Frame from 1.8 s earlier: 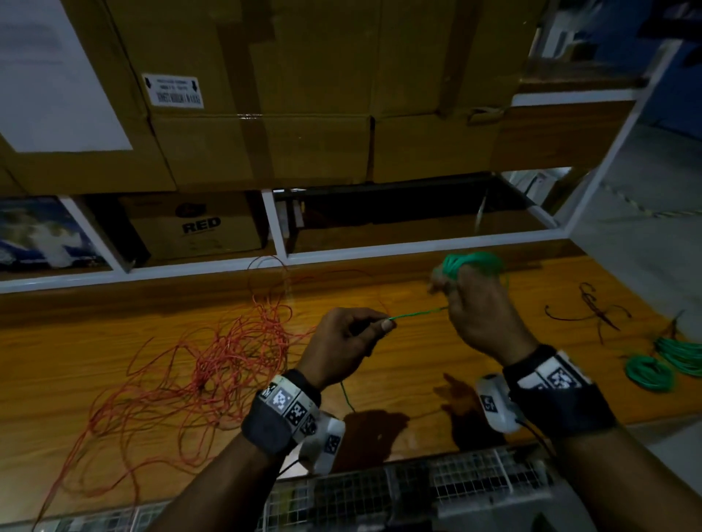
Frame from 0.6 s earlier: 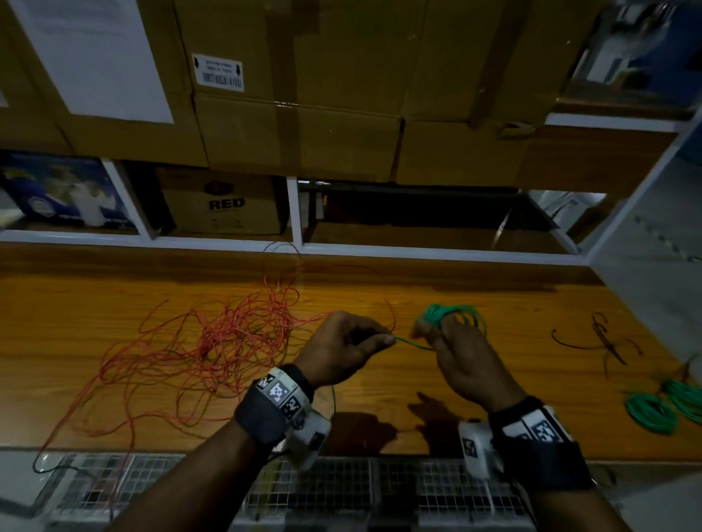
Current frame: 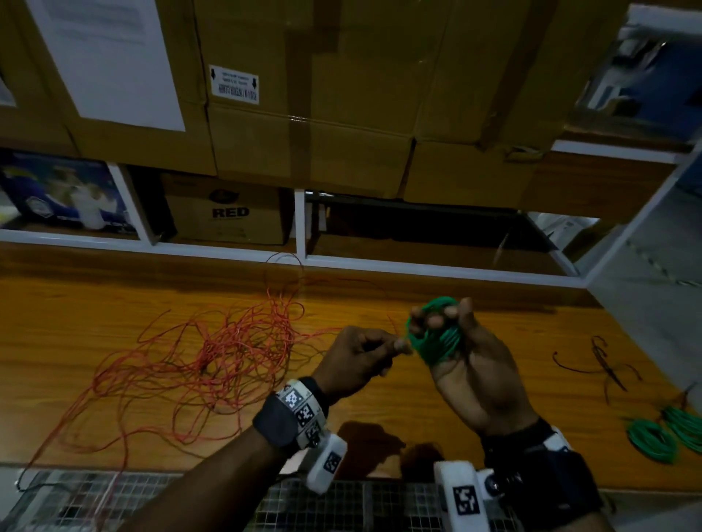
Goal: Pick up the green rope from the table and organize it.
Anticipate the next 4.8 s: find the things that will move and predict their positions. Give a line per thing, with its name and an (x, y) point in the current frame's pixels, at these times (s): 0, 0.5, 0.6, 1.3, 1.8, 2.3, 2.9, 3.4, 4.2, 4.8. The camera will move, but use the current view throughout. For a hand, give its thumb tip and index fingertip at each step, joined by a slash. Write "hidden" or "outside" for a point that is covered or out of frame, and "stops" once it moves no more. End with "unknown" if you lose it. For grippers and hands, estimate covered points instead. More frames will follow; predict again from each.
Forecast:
green rope: (435, 332) (433, 325) (415, 339) (453, 284) (397, 365) (440, 310) (415, 342) (413, 370) (437, 374) (396, 371)
left hand: (396, 341)/(403, 356) (391, 344)/(393, 343) (384, 341)/(382, 338) (396, 333)/(401, 339) (382, 349)/(382, 346) (402, 357)/(409, 357) (386, 310)/(402, 342) (413, 345)/(427, 324) (425, 345)/(439, 341) (400, 345)/(410, 342)
right hand: (469, 304)/(448, 320) (407, 330)/(401, 350) (391, 349)/(390, 374) (485, 266)/(463, 263) (378, 376)/(383, 402) (450, 292)/(428, 298) (396, 356)/(384, 359) (411, 365)/(417, 388) (433, 343)/(422, 357) (412, 353)/(412, 345)

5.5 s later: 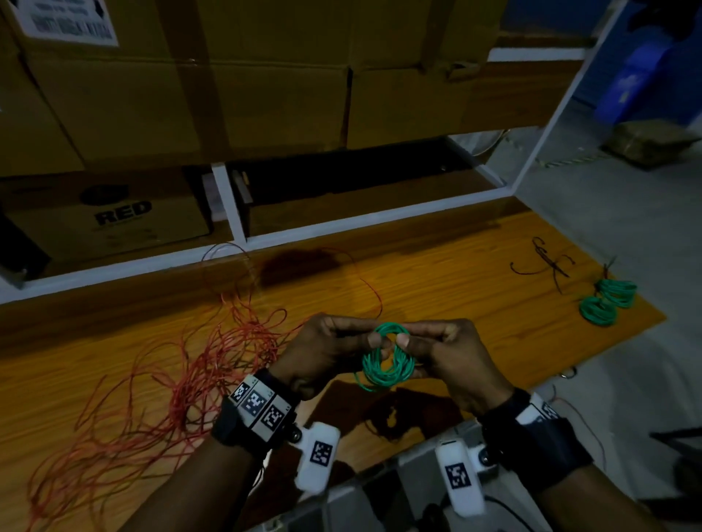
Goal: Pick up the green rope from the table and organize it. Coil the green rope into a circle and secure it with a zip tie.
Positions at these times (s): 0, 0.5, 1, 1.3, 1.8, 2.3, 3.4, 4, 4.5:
green rope: (386, 358) (443, 319) (487, 269) (483, 272) (485, 271) (472, 272) (449, 290) (440, 276) (446, 286)
black zip tie: (529, 273) (529, 273) (529, 273) (529, 273) (525, 273) (520, 254) (453, 276) (461, 288) (454, 289)
left hand: (379, 338)/(385, 329) (433, 304)/(432, 299) (479, 258)/(474, 255) (474, 262)/(473, 257) (476, 259)/(472, 256) (463, 262)/(458, 260) (443, 283)/(439, 271) (432, 272)/(430, 258) (437, 279)/(441, 266)
right hand: (401, 335)/(396, 328) (465, 299)/(454, 304) (565, 266)/(558, 263) (559, 261)/(560, 265) (536, 263)/(546, 268) (524, 257)/(524, 263) (471, 290)/(469, 292) (471, 289)/(472, 296) (456, 286)/(455, 287)

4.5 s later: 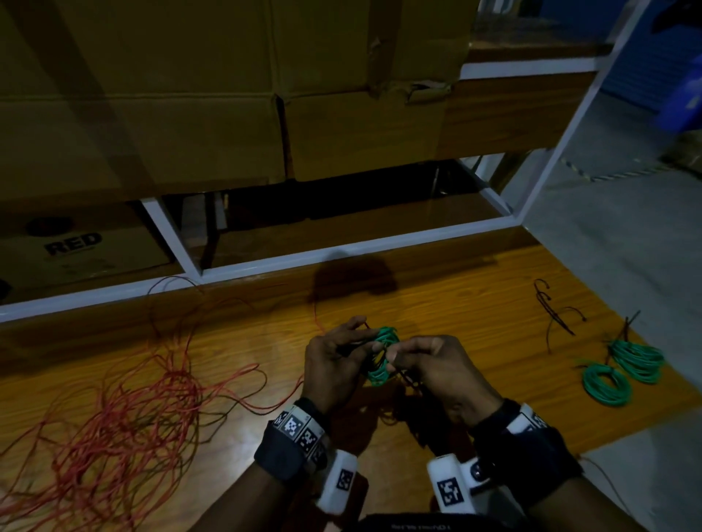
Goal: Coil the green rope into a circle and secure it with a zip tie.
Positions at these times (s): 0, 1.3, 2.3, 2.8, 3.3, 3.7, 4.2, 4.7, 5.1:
green rope: (382, 355) (370, 350) (376, 352) (386, 357) (391, 360) (392, 360) (393, 362) (396, 369) (404, 379)
black zip tie: (392, 361) (370, 344) (396, 322) (394, 315) (399, 317) (398, 321) (405, 319) (403, 333) (411, 347)
left hand: (375, 345)/(376, 331) (363, 338)/(357, 323) (370, 334)/(368, 320) (379, 338)/(378, 324) (382, 341)/(383, 327) (383, 340)/(383, 327) (384, 342)/(385, 328) (389, 346)/(390, 329) (397, 358)/(402, 336)
right hand: (392, 358)/(389, 359) (392, 347)/(383, 359) (402, 329)/(402, 323) (405, 322)/(407, 314) (409, 324)/(411, 315) (409, 329)/(410, 321) (416, 327)/(417, 318) (406, 342)/(406, 338) (409, 335)/(409, 326)

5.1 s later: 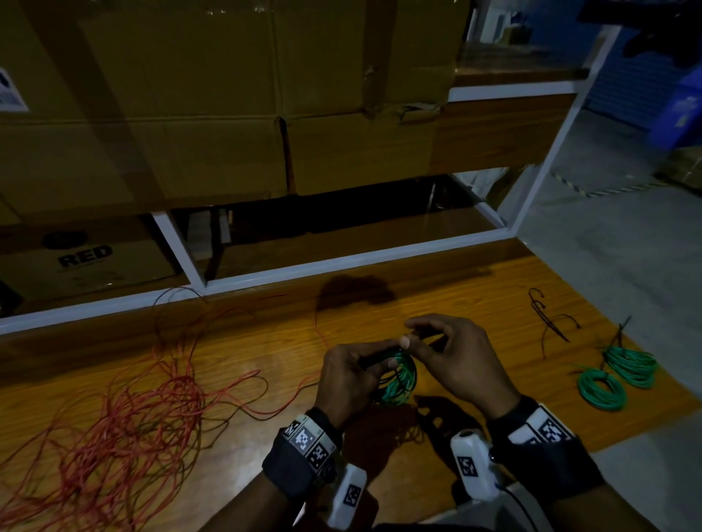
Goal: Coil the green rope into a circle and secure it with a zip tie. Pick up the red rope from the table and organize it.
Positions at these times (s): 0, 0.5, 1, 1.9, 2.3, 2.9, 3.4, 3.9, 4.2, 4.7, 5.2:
green rope: (399, 377) (418, 395) (416, 383) (551, 367) (665, 392) (632, 370) (638, 352) hidden hidden hidden hidden
black zip tie: (405, 347) (420, 340) (422, 335) (630, 357) (694, 364) (674, 346) (680, 334) hidden hidden hidden hidden
tangled red rope: (140, 428) (140, 428) (140, 428) (140, 428) (140, 428) (140, 428) (140, 428) (140, 428) (140, 428) (96, 482) (70, 495)
left hand: (393, 359)/(397, 338) (412, 374)/(417, 360) (417, 360)/(413, 360) (531, 346)/(531, 344) (532, 358)/(531, 353) (533, 354)/(531, 350) (491, 354)/(492, 355) (276, 487)/(277, 490) outside outside outside
right hand: (403, 336)/(403, 328) (417, 296)/(419, 305) (428, 290)/(431, 298) (558, 367)/(561, 364) (679, 402)/(684, 411) (650, 368)/(649, 385) (533, 353)/(540, 369) (345, 422)/(361, 431) (272, 459)/(273, 431) (269, 524)/(278, 511) outside

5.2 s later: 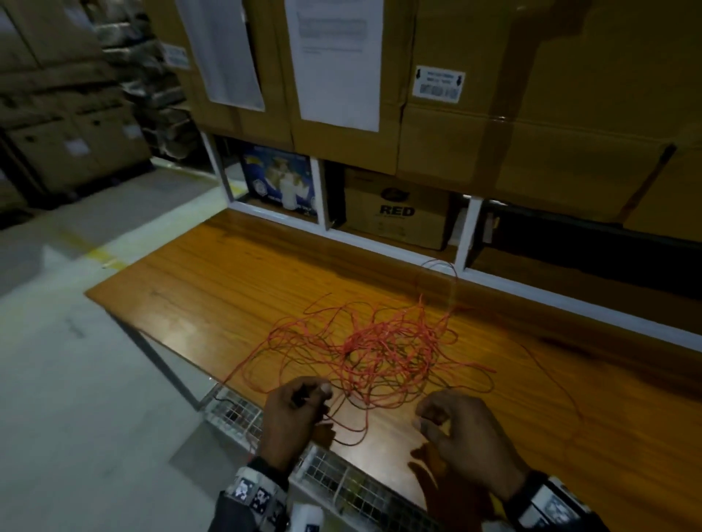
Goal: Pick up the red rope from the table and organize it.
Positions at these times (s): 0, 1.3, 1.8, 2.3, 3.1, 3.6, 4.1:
tangled red rope: (378, 353) (358, 353) (386, 364) (395, 332) (390, 326) (395, 335) (400, 343)
left hand: (327, 386)/(329, 387) (372, 292)/(381, 291) (366, 280)/(370, 284) (443, 225)/(435, 237) (393, 261)/(414, 252) unknown
right hand: (413, 424)/(420, 423) (383, 310)/(390, 303) unknown

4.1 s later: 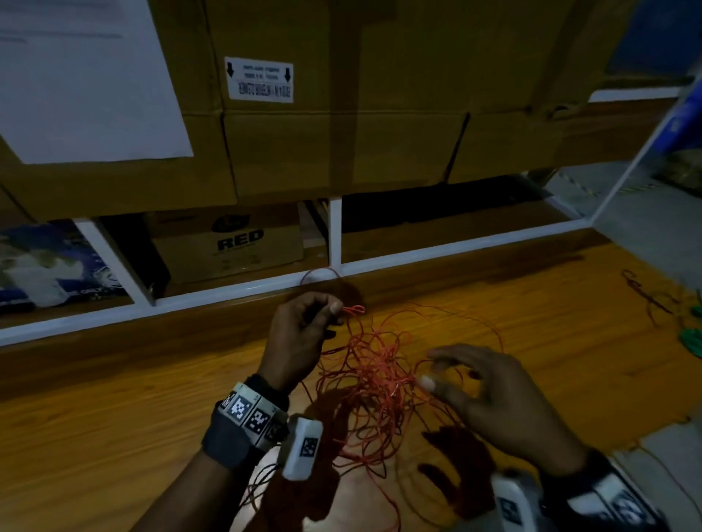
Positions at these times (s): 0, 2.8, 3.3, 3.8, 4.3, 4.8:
tangled red rope: (373, 389) hidden (378, 407) (338, 407) (370, 405) (325, 408)

